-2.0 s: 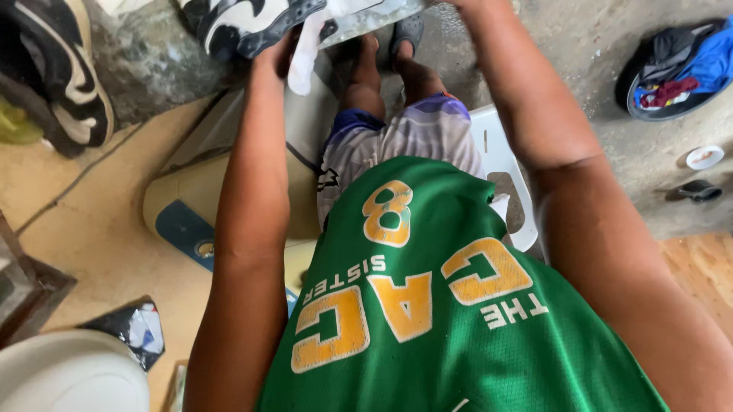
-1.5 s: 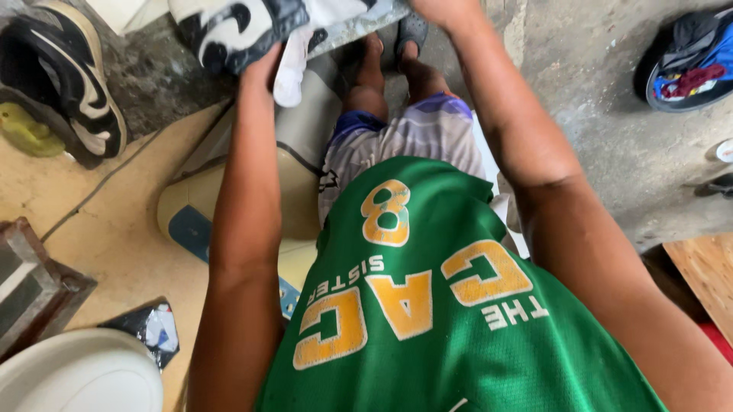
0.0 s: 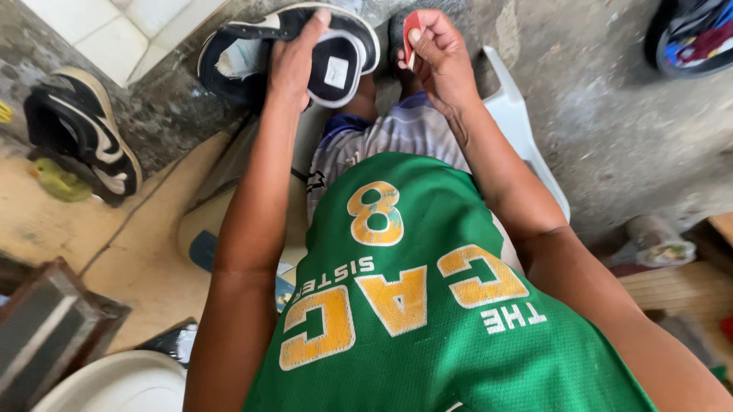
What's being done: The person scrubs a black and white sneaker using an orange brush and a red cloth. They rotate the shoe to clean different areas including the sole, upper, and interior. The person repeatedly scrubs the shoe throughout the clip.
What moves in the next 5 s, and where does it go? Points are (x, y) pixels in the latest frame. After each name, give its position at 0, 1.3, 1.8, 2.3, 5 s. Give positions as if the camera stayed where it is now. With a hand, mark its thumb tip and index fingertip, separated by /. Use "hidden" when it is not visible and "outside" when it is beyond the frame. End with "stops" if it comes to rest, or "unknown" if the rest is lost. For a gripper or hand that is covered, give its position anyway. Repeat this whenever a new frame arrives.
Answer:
black and white sneaker: (286, 55) (312, 58) (319, 47) (325, 50) (336, 46)
red-orange scrub brush: (411, 37) (394, 82) (379, 39) (396, 49) hidden
left hand: (321, 17)/(330, 25) (340, 26)/(340, 26) (340, 8)/(343, 10) (346, 11)/(348, 13) (365, 24)/(365, 16)
right hand: (415, 29)/(412, 27) (399, 68)/(397, 65) (385, 38)/(380, 35) (409, 43)/(396, 44) unknown

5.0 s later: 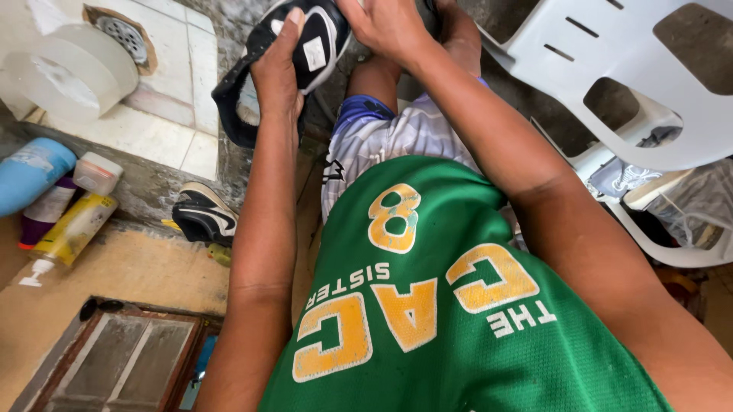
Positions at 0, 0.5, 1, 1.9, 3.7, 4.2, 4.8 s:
black and white sneaker: (286, 63) (287, 67) (285, 66) (280, 70) (235, 89) (240, 77) (217, 107)
red-orange scrub brush: hidden (362, 21) (354, 28) (355, 27) hidden hidden (247, 16)
left hand: (293, 23)/(298, 13) (294, 22)/(300, 15) (289, 23)/(295, 16) (284, 27)/(291, 20) (262, 49)/(276, 31) (263, 39)/(287, 19) (235, 105)/(228, 80)

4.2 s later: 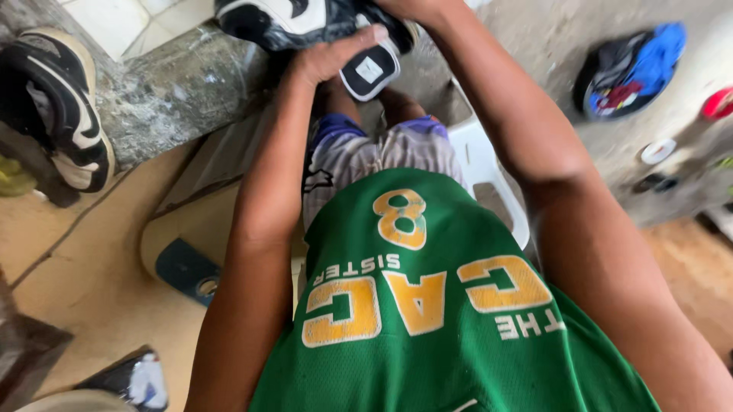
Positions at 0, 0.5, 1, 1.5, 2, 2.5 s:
black and white sneaker: (315, 25) (310, 36) (313, 33) (309, 37) (315, 42) (327, 40)
red-orange scrub brush: hidden outside (354, 0) (340, 3) (327, 6) outside
left hand: (379, 29)/(392, 31) (345, 55)/(340, 29) (280, 8)/outside (295, 3)/outside (300, 5)/outside (314, 6)/(318, 1)

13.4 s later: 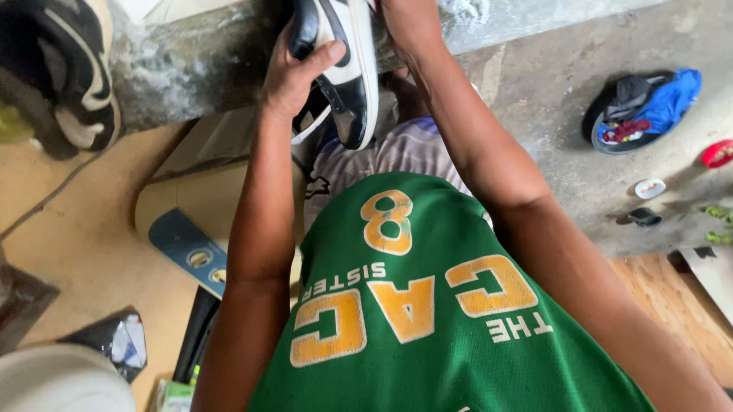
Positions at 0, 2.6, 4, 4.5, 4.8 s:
black and white sneaker: (340, 63) (352, 84) (350, 77) (396, 93) (455, 87)
red-orange scrub brush: (373, 7) hidden (382, 33) (480, 59) (491, 75)
left hand: (335, 42)/(335, 26) (331, 11)/(333, 8) (342, 13)/(344, 14) (435, 69)/(428, 34) (498, 80)/(495, 55)
right hand: outside/(384, 9) (377, 21)/(388, 36) (385, 26)/(394, 41) (501, 36)/(494, 42) (500, 77)/(493, 74)

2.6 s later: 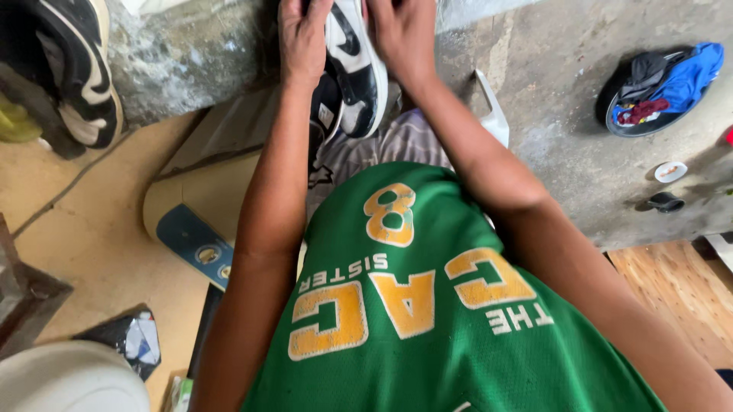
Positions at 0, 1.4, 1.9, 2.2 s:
black and white sneaker: (349, 63) (346, 55) (392, 66) (455, 57)
red-orange scrub brush: hidden (377, 6) (481, 30) (494, 47)
left hand: outside outside (433, 38)/(424, 1) (500, 47)/(496, 22)
right hand: outside/(384, 11) outside/(390, 15) (503, 4)/(496, 11) (504, 49)/(497, 46)

